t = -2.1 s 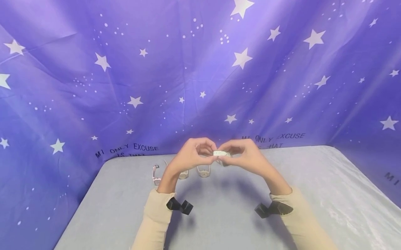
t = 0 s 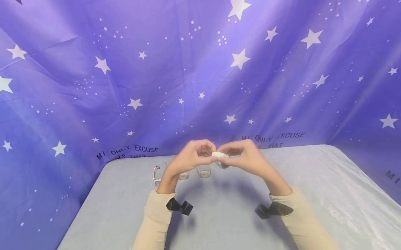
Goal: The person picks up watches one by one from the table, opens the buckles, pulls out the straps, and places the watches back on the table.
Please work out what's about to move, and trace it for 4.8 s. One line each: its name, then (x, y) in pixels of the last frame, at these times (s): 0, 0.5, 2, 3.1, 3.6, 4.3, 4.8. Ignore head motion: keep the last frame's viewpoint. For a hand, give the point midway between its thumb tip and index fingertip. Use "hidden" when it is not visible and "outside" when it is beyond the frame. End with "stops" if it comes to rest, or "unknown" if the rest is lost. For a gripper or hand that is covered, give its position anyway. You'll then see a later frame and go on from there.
left hand: (220, 159) (219, 158) (220, 158) (216, 156) (216, 150) (218, 151) (221, 151)
right hand: (219, 159) (219, 158) (221, 160) (220, 158) (223, 155) (224, 153) (225, 152)

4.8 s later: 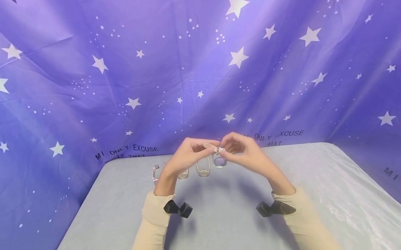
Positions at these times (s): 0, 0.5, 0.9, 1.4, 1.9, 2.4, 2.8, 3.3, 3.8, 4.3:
right hand: (224, 151) (223, 156) (223, 156) (224, 154) (225, 158) (226, 159) (225, 161) (226, 160) (228, 156) (227, 151)

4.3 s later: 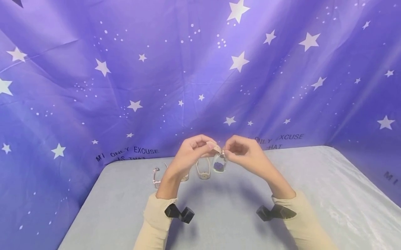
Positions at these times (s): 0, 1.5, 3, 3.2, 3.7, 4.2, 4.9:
left hand: (218, 146) (217, 146) (223, 154) (223, 154) (223, 154) (221, 155) (219, 155)

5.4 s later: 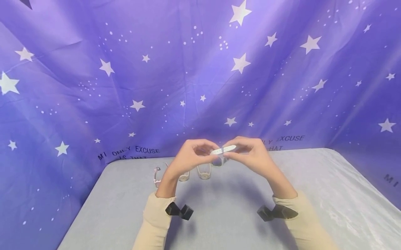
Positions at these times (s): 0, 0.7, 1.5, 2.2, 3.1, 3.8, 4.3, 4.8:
left hand: (221, 156) (220, 154) (219, 154) (219, 154) (217, 154) (215, 153) (213, 151) (210, 149)

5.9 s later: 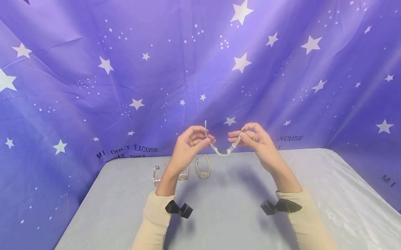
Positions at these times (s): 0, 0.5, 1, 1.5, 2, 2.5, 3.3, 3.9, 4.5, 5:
pale green wristwatch: (224, 153) (224, 149) (226, 155) (227, 164) (226, 166) (225, 170) stops
left hand: (212, 137) (214, 132) (217, 140) (219, 151) (218, 154) (218, 158) (218, 161) stops
right hand: (244, 133) (244, 126) (240, 136) (239, 147) (238, 150) (237, 152) (235, 158) stops

